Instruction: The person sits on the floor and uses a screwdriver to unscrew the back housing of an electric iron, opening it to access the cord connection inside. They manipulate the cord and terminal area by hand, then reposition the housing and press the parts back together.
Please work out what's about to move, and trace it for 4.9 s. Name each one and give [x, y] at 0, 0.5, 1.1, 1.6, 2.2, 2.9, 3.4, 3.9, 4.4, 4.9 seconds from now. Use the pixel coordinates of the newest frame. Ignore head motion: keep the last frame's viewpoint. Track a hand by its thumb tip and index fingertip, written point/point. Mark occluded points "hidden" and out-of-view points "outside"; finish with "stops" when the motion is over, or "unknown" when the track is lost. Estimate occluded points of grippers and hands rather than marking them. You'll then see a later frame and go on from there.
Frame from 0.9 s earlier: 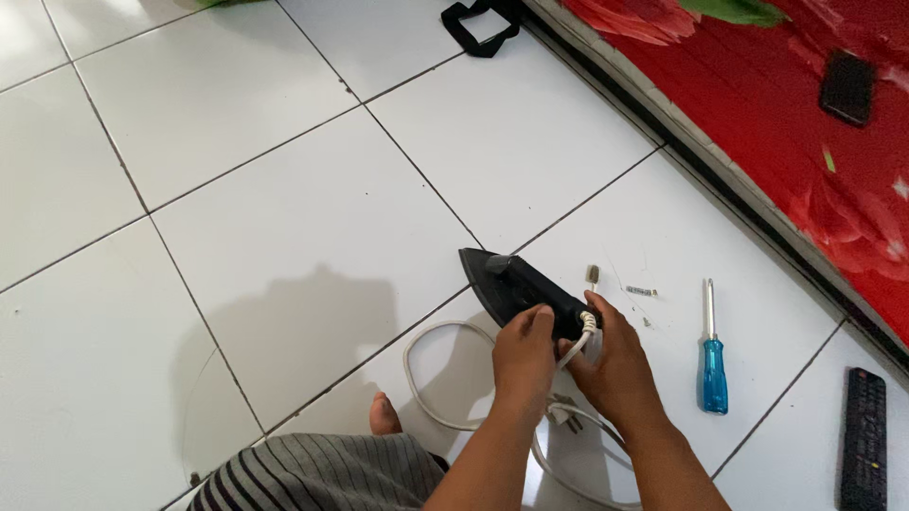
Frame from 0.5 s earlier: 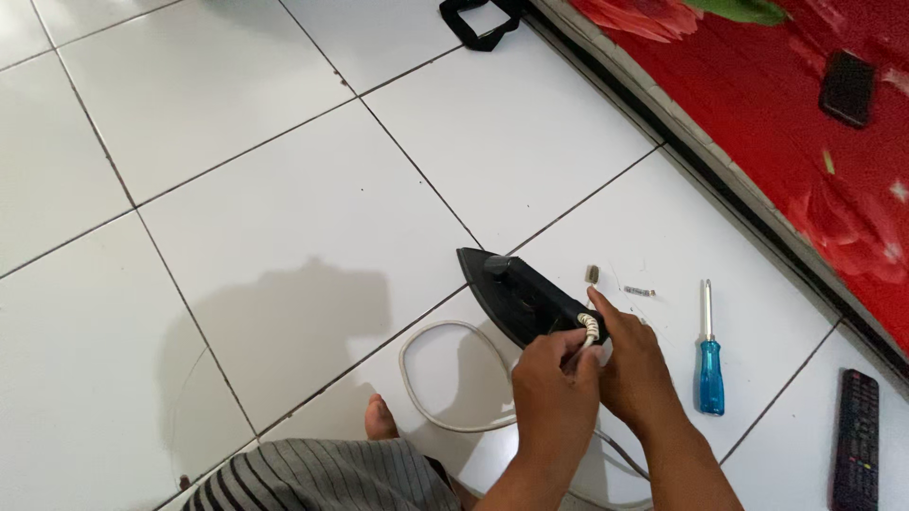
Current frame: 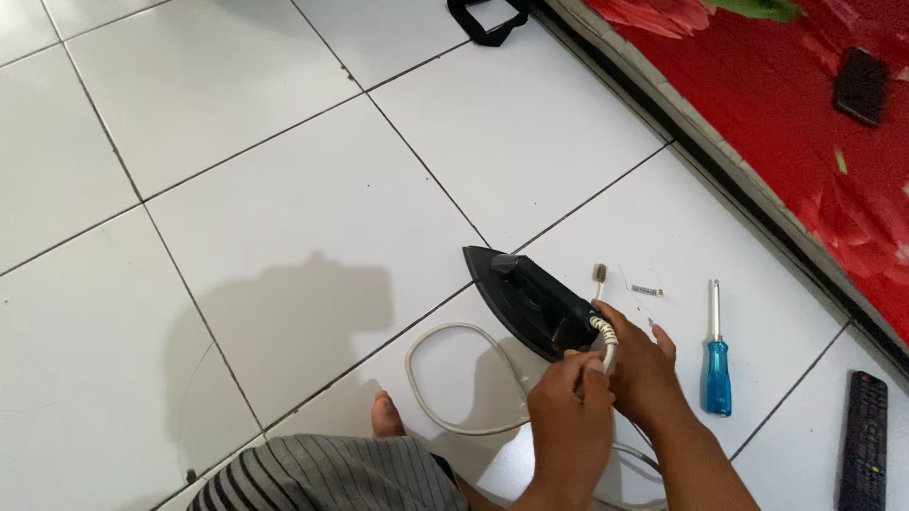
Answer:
black electric iron with white cord: [534, 301] [532, 290] [532, 291] [529, 290] [536, 284] [552, 337] [571, 321] [598, 318] [607, 317] [597, 317]
left hand: [597, 364]/[604, 359] [591, 334]/[556, 314] [595, 331]/[562, 321] [595, 335]/[556, 314] [577, 303]/[554, 303] [547, 285]/[540, 313] [541, 255]/[554, 295] [621, 395]/[577, 331] [617, 379]/[593, 286] [621, 373]/[599, 296]
right hand: [575, 370]/[595, 304] [581, 364]/[594, 301] [584, 358]/[592, 298] [584, 353]/[599, 274] [584, 326]/[582, 281] [577, 323]/[567, 283] [609, 299]/[595, 273] [648, 298]/[631, 281] [654, 291]/[654, 284] [629, 314]/[665, 283]

